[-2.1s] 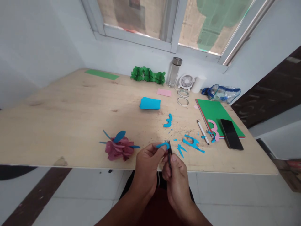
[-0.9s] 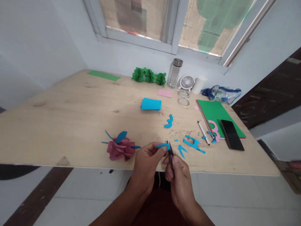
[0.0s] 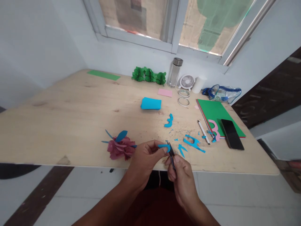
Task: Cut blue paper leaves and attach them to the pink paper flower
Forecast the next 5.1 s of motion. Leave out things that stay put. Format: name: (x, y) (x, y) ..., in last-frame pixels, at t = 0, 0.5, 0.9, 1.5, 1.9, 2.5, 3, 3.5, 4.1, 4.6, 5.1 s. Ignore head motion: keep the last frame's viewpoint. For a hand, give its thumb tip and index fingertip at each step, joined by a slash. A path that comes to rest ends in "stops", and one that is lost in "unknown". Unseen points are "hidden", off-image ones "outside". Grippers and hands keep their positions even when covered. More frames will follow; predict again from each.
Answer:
small thread snips: (172, 155) (173, 157) (172, 157) (172, 157) (173, 156) (174, 156) (175, 156) (178, 151) (180, 145) (174, 144) (172, 145)
blue paper leaf: (165, 146) (166, 148) (165, 150) (166, 151) (167, 149) (166, 152) (166, 153) (166, 151) (169, 151) (170, 154) (165, 138)
left hand: (171, 148)/(169, 153) (172, 151)/(169, 153) (172, 155)/(170, 156) (171, 155)/(170, 155) (172, 154)/(171, 155) (171, 156)/(169, 156) (172, 158)/(171, 157) (172, 154)/(170, 154) (171, 149)/(171, 152) (172, 153)/(170, 156) (166, 141)/(164, 142)
right hand: (176, 155)/(168, 166) (177, 157)/(169, 168) (177, 158)/(169, 170) (177, 158)/(170, 172) (177, 157)/(171, 170) (178, 156)/(173, 170) (178, 158)/(175, 170) (182, 153)/(176, 163) (173, 152)/(176, 156) (176, 152)/(175, 155) (176, 147)/(168, 155)

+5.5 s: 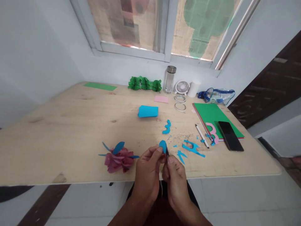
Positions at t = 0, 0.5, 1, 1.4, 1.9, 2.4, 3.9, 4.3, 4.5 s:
small thread snips: (168, 156) (167, 156) (168, 154) (168, 156) (168, 156) (170, 156) (171, 158) (175, 148) (168, 155)
blue paper leaf: (163, 146) (162, 146) (162, 147) (163, 149) (162, 151) (161, 155) (162, 163) (157, 158) (157, 157)
left hand: (164, 149)/(163, 150) (164, 150)/(162, 151) (164, 151)/(162, 153) (164, 151)/(162, 154) (163, 153)/(161, 155) (163, 156)/(161, 158) (165, 163)/(160, 166) (158, 159)/(156, 162) (158, 158)/(157, 161)
right hand: (170, 158)/(167, 171) (169, 158)/(167, 173) (170, 157)/(167, 173) (171, 157)/(165, 169) (171, 158)/(165, 169) (174, 158)/(168, 170) (174, 160)/(173, 172) (173, 151)/(174, 156) (172, 157)/(168, 167)

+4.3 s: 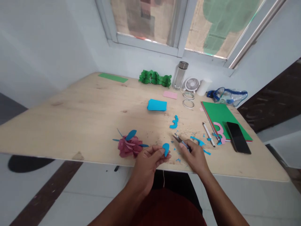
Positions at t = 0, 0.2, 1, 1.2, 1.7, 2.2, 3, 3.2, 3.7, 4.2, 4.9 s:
small thread snips: (182, 142) (176, 147) (180, 140) (180, 140) stops
blue paper leaf: (166, 149) (166, 147) (164, 158) (164, 160) (161, 158) (165, 156) (164, 153) (165, 153) (165, 153) (166, 151) (177, 147)
blue paper leaf: hidden hidden hidden hidden hidden hidden hidden hidden hidden (163, 155) (170, 146)
left hand: (167, 149)/(164, 152) (167, 148)/(165, 151) (165, 158)/(163, 161) (164, 160)/(162, 163) (162, 158)/(161, 160) (166, 159)/(166, 159) (165, 158)/(166, 159) (166, 159)/(166, 160) (165, 159)/(165, 160) (163, 159)/(163, 161) (163, 151)/(167, 154)
right hand: (179, 145)/(180, 150) (179, 149)/(175, 159) (180, 143)/(184, 142) (179, 143)/(184, 142) (171, 151)/(170, 153) (165, 152)/(167, 157) (165, 148)/(166, 154) (165, 147)/(167, 154) (165, 148)/(164, 154) (170, 147)/(167, 153) (178, 149)/(176, 149)

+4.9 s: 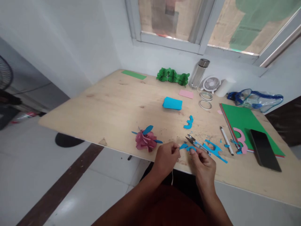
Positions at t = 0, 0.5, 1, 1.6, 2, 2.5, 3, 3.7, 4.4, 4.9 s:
blue paper leaf: (191, 149) (190, 149) (190, 148) (165, 138) (159, 137) (155, 139) (153, 139) (151, 139) stops
left hand: (176, 150)/(180, 154) (175, 147)/(176, 149) (151, 162)/(154, 159) (141, 146)/(137, 140) (143, 145)/(139, 139) (142, 145)/(139, 140) (143, 144)/(133, 134) (146, 141)/(130, 124) (147, 144)/(134, 124) (147, 146)/(135, 123)
right hand: (191, 150)/(190, 151) (190, 151)/(189, 151) (190, 149)/(189, 150) (167, 139)/(163, 140) (161, 138)/(157, 140) (156, 139)/(151, 139) (154, 140)/(150, 140) (154, 140)/(150, 139) (153, 142)/(149, 142) (153, 142)/(150, 142)

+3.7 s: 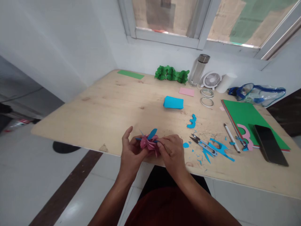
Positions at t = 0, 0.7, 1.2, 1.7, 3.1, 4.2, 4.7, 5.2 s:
pink paper flower: (150, 145) (149, 146) (149, 148) (149, 148) (150, 151) (150, 153) (149, 150) (150, 148)
left hand: (151, 145)/(133, 127) (152, 148)/(137, 127) (153, 149)/(138, 126) (151, 149)/(139, 127) (153, 148)/(135, 128) (156, 156)/(125, 131) (153, 153)/(130, 125) (154, 150)/(133, 123)
right hand: (159, 143)/(155, 142) (158, 145)/(154, 145) (159, 144)/(155, 145) (158, 144)/(155, 145) (161, 145)/(158, 146) (161, 146)/(159, 148) (161, 146)/(159, 147) (161, 144)/(159, 146)

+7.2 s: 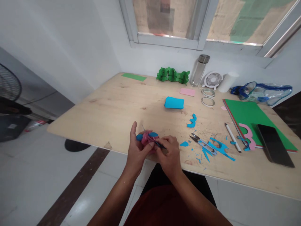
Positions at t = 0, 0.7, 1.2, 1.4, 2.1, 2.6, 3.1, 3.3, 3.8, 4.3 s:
blue paper leaf: (159, 144) (165, 138) (166, 136) (165, 134) (169, 137) stops
pink paper flower: (148, 141) (153, 142) (154, 141) (154, 139) (157, 141) (156, 141) (156, 142) (156, 142) (155, 144) (155, 144)
left hand: (154, 142)/(135, 124) (155, 143)/(135, 125) (155, 143)/(138, 126) (155, 142)/(138, 126) (158, 144)/(139, 128) (156, 144)/(137, 128) (158, 147)/(138, 129) (158, 148)/(138, 130) (157, 151)/(138, 131) (154, 151)/(135, 131)
right hand: (157, 146)/(154, 140) (159, 140)/(157, 138) (159, 138)/(157, 136) (160, 138)/(157, 134) (176, 141)/(172, 136) (172, 139)/(170, 138) stops

